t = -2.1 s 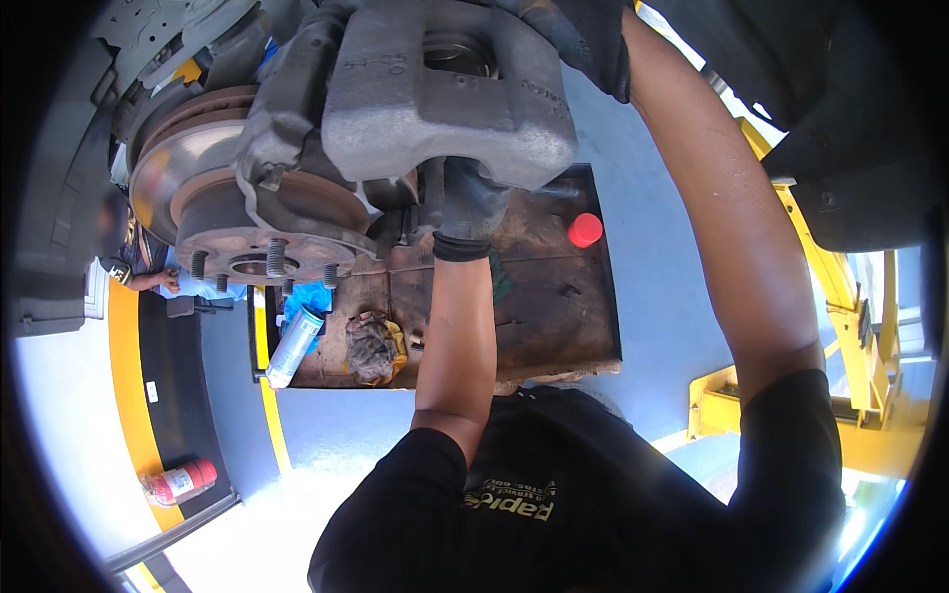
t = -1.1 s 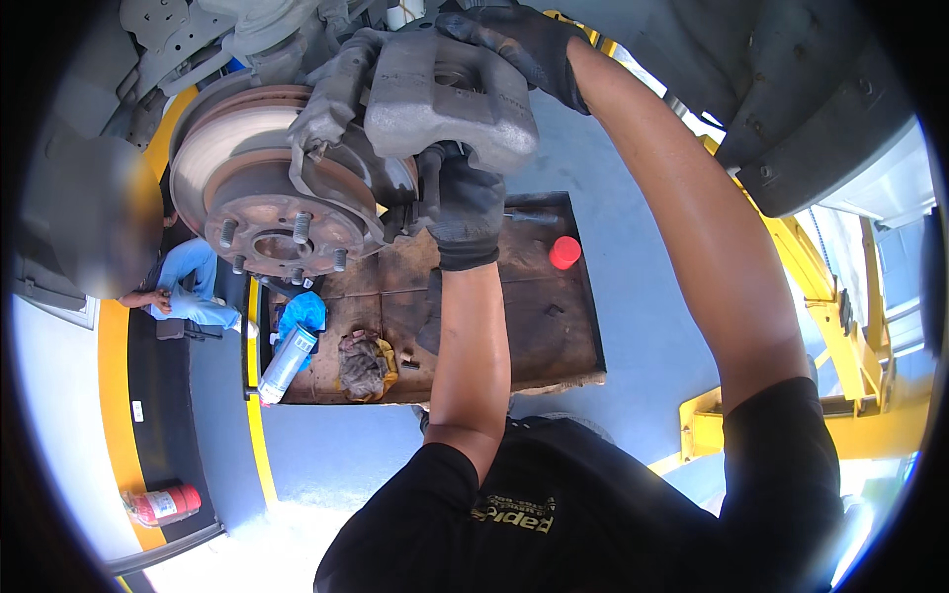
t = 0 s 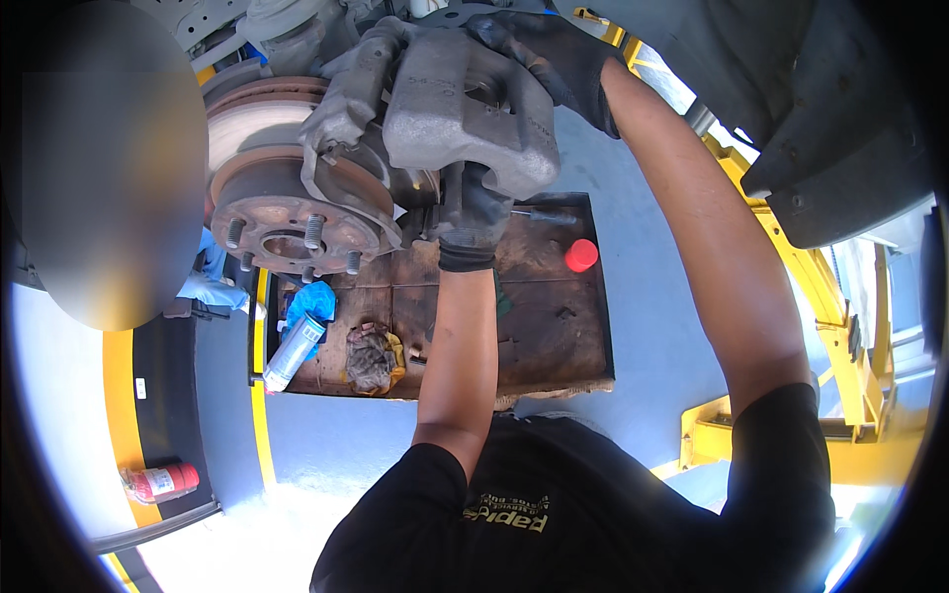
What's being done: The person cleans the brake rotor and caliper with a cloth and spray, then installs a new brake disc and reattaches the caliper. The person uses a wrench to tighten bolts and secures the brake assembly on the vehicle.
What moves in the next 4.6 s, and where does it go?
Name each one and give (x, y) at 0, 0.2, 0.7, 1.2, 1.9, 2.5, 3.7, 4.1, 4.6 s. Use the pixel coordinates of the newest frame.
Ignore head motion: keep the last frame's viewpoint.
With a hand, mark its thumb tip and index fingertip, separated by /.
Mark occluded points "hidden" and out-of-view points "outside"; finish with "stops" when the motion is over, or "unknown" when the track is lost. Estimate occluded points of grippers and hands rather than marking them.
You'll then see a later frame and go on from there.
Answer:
grey metal brake caliper: (472, 107) (464, 105) (457, 112) (478, 111) (514, 110) (457, 131) (470, 117) (445, 133) (457, 124)
left hand: (433, 163)/(461, 138) (431, 164)/(460, 141) (436, 166)/(461, 145) (427, 174)/(457, 134) (434, 172)/(459, 133) (473, 282)/(464, 274) (465, 260)/(451, 142) (407, 184)/(338, 53) (431, 165)/(332, 60)
right hand: (472, 17)/(462, 34) (471, 42)/(465, 26) (496, 19)/(480, 34) (482, 41)/(469, 44) (517, 41)/(497, 31) (480, 65)/(466, 47) (509, 108)/(494, 54) (496, 66)/(483, 65) (506, 49)/(464, 31)

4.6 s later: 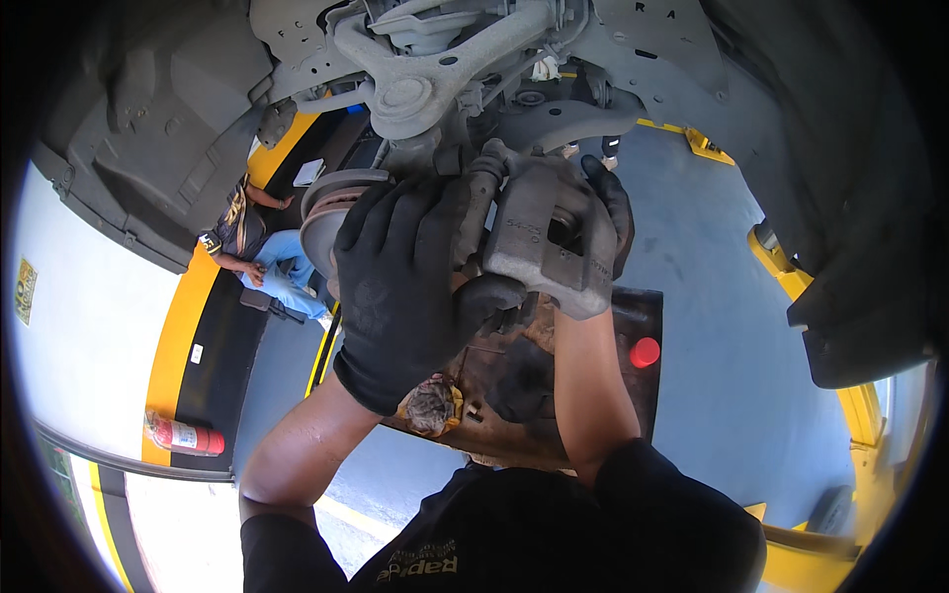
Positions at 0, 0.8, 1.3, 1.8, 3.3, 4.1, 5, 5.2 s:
grey metal brake caliper: (553, 230) (551, 214) (539, 221) (552, 191) (462, 186) (462, 196) (563, 175) (569, 174)
left hand: (521, 288)/(456, 187) (467, 158)/(491, 142) (454, 186)/(477, 149) (506, 247)/(484, 163) (528, 303)/(499, 266) (440, 410)/(445, 378) (432, 393)/(429, 387) (433, 396)/(428, 390)
right hand: (603, 167)/(569, 144) (597, 170)/(594, 164) (594, 181)/(585, 171) (618, 153)/(604, 143) (558, 119)/(537, 73) (480, 116)/(475, 70) (543, 116)/(529, 72) (551, 113)/(535, 67)

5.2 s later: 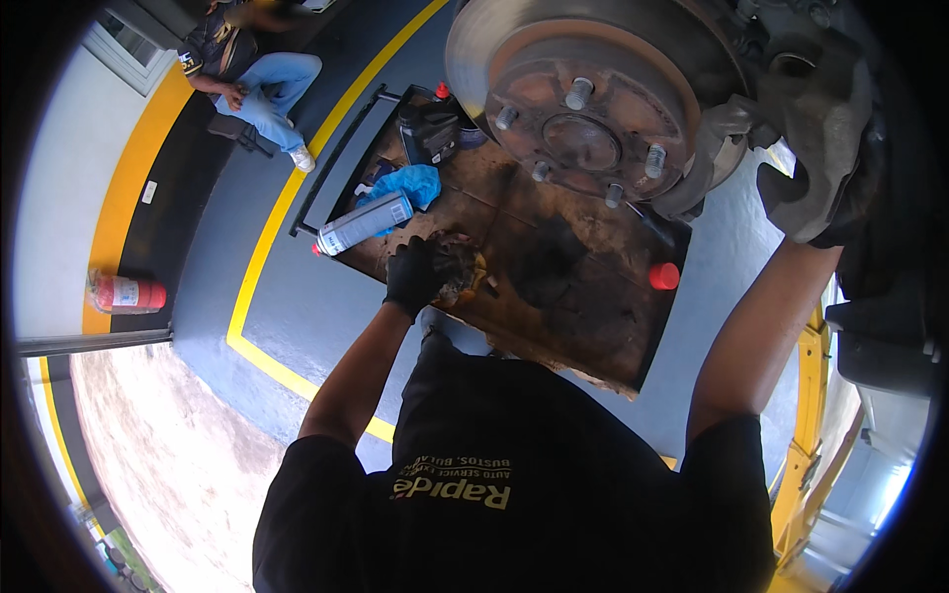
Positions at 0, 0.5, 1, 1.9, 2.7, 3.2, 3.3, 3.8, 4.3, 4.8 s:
grey metal brake caliper: (816, 133) (794, 128) (745, 91) (776, 84) (782, 78) (793, 90) (792, 93) (786, 99) stops
dirty pink and yellow cloth: (454, 268) (375, 260) (305, 201) outside outside outside outside (607, 20) (510, 68) (591, 25)
left hand: (444, 260)/(439, 252) (362, 248)/(375, 214) (357, 183)/(331, 132) unknown
right hand: (846, 100)/(832, 51) (853, 107)/(842, 58) (814, 99)/(820, 46) (804, 79)/(828, 34) (789, 80)/(826, 20) (793, 81)/(838, 24) (793, 80)/(838, 22) (783, 87)/(825, 13) (784, 88)/(827, 10) (775, 83)/(824, 4)

